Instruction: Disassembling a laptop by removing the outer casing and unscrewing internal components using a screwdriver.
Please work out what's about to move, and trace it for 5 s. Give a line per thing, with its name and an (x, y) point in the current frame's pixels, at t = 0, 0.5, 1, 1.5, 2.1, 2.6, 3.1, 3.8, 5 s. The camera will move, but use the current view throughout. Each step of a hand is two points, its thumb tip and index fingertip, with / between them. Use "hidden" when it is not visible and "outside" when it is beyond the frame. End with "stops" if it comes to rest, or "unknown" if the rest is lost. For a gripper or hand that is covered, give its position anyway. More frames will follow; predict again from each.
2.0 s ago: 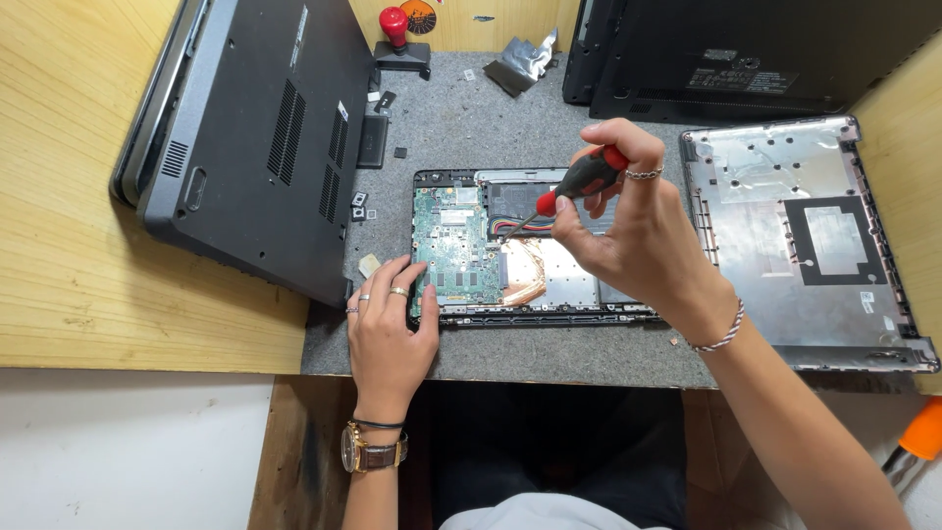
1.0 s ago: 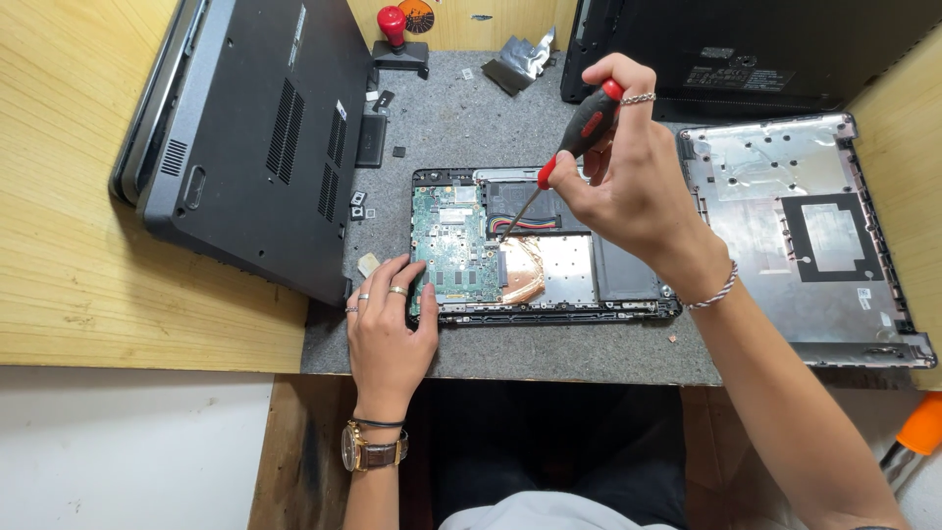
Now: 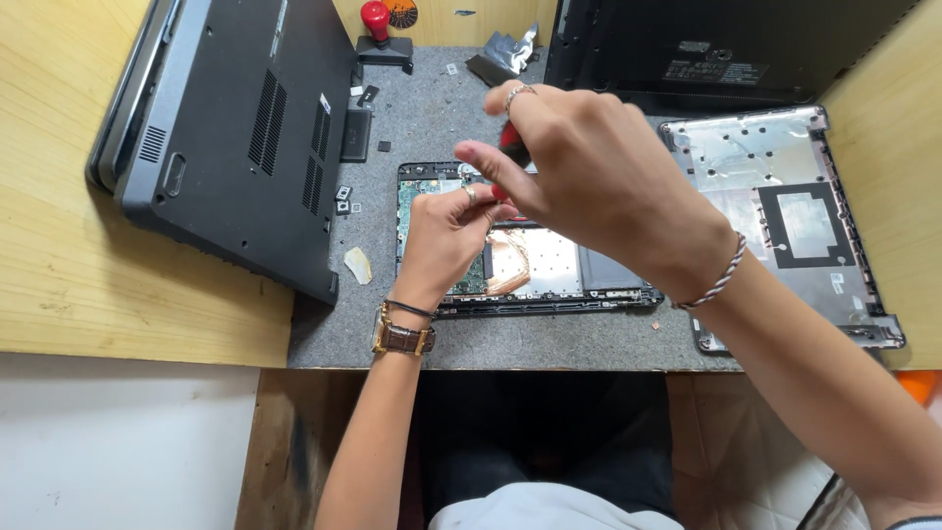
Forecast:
left hand: (512, 211)/(514, 203) (512, 209)/(496, 216) (503, 208)/(515, 201) (507, 210)/(484, 219) (499, 210)/(506, 209) (511, 207)/(502, 212) (509, 210)/(498, 214) (510, 212)/(513, 210) (507, 213)/(512, 194)
right hand: (469, 152)/(520, 131) (481, 175)/(480, 142) (488, 190)/(470, 144) (492, 190)/(466, 135) (477, 161)/(511, 134) (537, 177)/(497, 149) (483, 161)/(531, 126) (469, 179)/(486, 120) (525, 180)/(477, 135)

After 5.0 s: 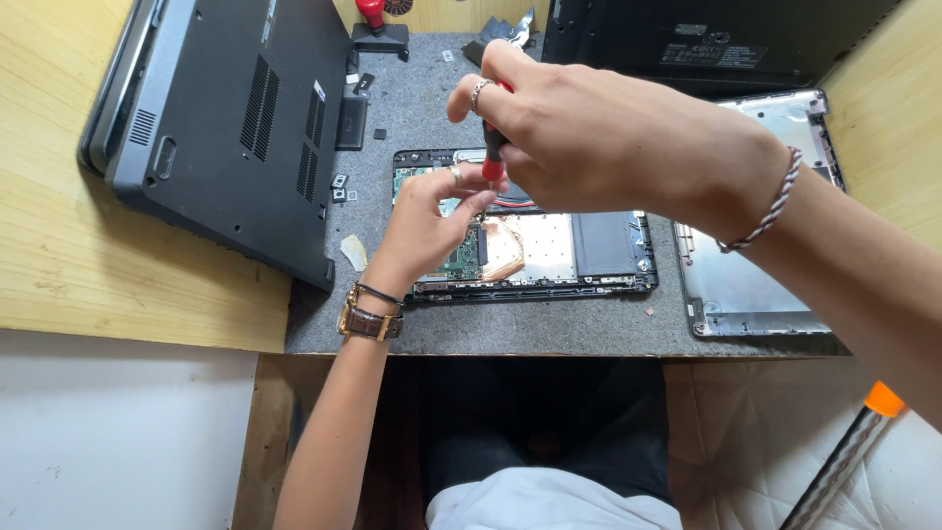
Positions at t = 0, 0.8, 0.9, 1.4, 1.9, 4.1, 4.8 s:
red and black screwdriver: (493, 160) (486, 151) (487, 148) (485, 147) (518, 148) hidden (645, 267)
left hand: (498, 196)/(503, 177) (516, 212)/(473, 198) (505, 209)/(480, 191) (496, 211)/(467, 202) (474, 217)/(483, 202) (460, 188)/(465, 186) (466, 207)/(466, 214)
right hand: (512, 160)/(464, 116) (455, 154)/(461, 107) (456, 155)/(463, 107) (459, 153)/(471, 97) (500, 130)/(523, 92) unknown

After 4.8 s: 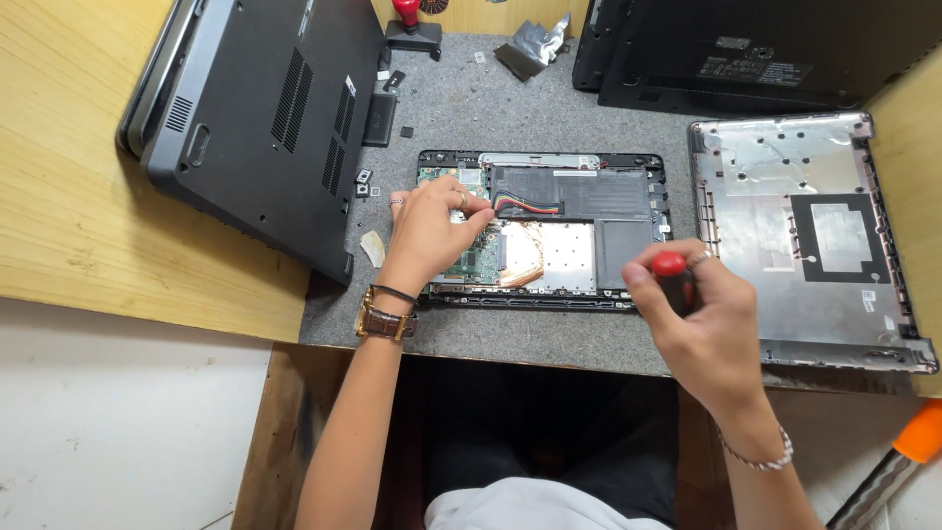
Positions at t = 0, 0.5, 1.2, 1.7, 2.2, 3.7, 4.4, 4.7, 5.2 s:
red and black screwdriver: (674, 287) (567, 210) (550, 199) (547, 195) (541, 196) (632, 156) (504, 88) (507, 93) (503, 70)
left hand: (491, 212)/(490, 218) (486, 224)/(485, 223) (485, 227)/(481, 224) (489, 227)/(482, 222) (461, 219)/(470, 211) (434, 215)/(457, 228) (434, 218)/(453, 225) (434, 218)/(453, 229) (438, 194)/(455, 195)
right hand: (631, 271)/(635, 277) (541, 210)/(540, 197) (498, 215)/(507, 197) (501, 222)/(508, 202) (492, 231)/(492, 216) (596, 156)/(595, 132) (487, 86)/(510, 43) (484, 86)/(509, 48) (485, 65)/(500, 31)

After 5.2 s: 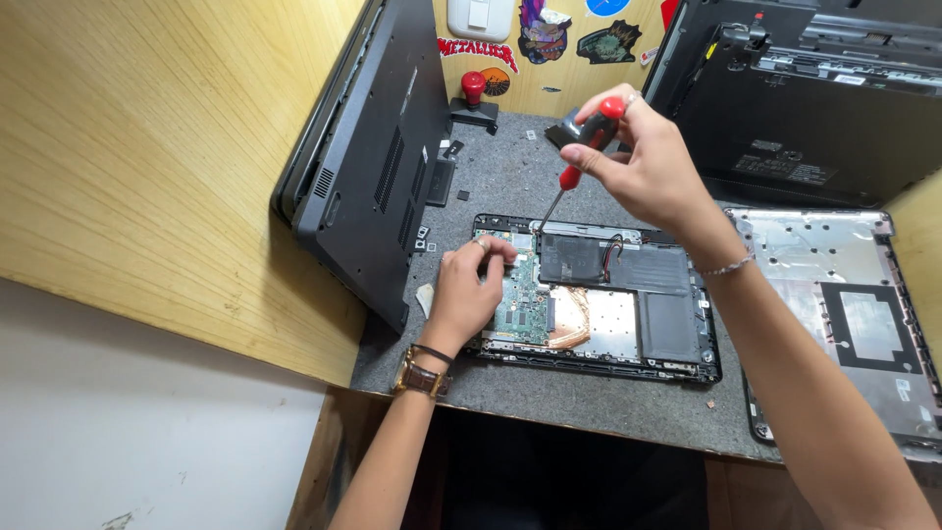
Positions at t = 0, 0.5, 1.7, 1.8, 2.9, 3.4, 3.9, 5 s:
red and black screwdriver: (581, 158) (579, 149) (549, 156) (560, 170) (566, 180) (555, 160) (563, 166) (574, 162)
left hand: (499, 255)/(514, 257) (556, 198)/(570, 191) (569, 212)/(532, 217) (572, 214)/(536, 218) (566, 211)/(567, 192) (560, 204)/(563, 195) (565, 208)/(565, 212) (548, 218)/(547, 221)
right hand: (566, 152)/(582, 127) (577, 144)/(579, 100) (522, 176)/(536, 116) (517, 162)/(560, 122) (524, 140)/(591, 123) (546, 136)/(561, 115) (545, 145)/(561, 108) (559, 137)/(589, 124)

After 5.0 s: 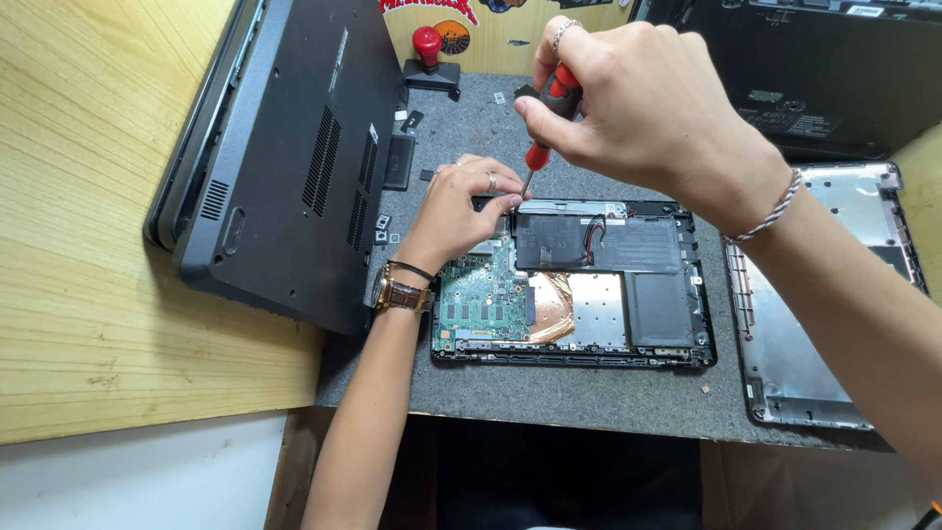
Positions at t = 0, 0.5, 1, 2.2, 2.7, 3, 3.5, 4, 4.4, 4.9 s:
red and black screwdriver: (545, 137) (542, 140) (541, 138) (530, 144) (561, 126) (668, 133) (894, 148) outside (909, 204) (872, 210)
left hand: (521, 199)/(521, 203) (520, 198)/(520, 205) (517, 198)/(519, 205) (535, 203)/(519, 180) (516, 215)/(516, 209) (522, 209)/(507, 216) (498, 210)/(504, 200) (487, 219)/(497, 197) (503, 207)/(507, 212) (503, 195)/(506, 213)
right hand: (524, 108)/(560, 89) (523, 107)/(560, 86) (520, 106)/(557, 88) (514, 120)/(538, 96) (548, 91)/(583, 72) unknown

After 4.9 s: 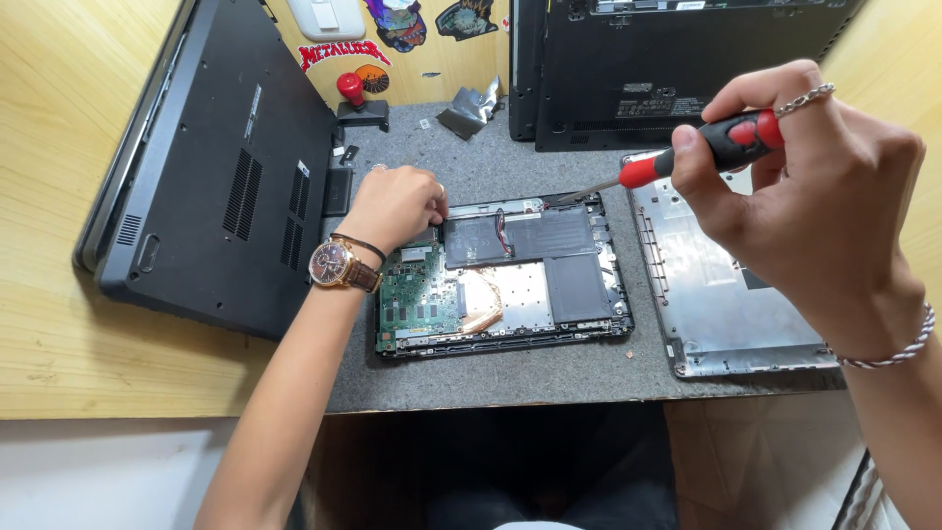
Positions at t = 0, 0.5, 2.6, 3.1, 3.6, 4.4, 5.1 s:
red and black screwdriver: (662, 165) (661, 172) hidden (803, 224) (685, 164) (655, 166) (640, 200)
opened laptop with exposed motherboard: (499, 272) (499, 272) (499, 272) (499, 272) (499, 272) (492, 289) (477, 289)
left hand: (428, 206)/(433, 222) (419, 212)/(437, 223) (654, 235)/(654, 244) (634, 465)/(611, 468) (606, 456)/(597, 453) (607, 340)/(608, 285) (545, 381)/(563, 330)

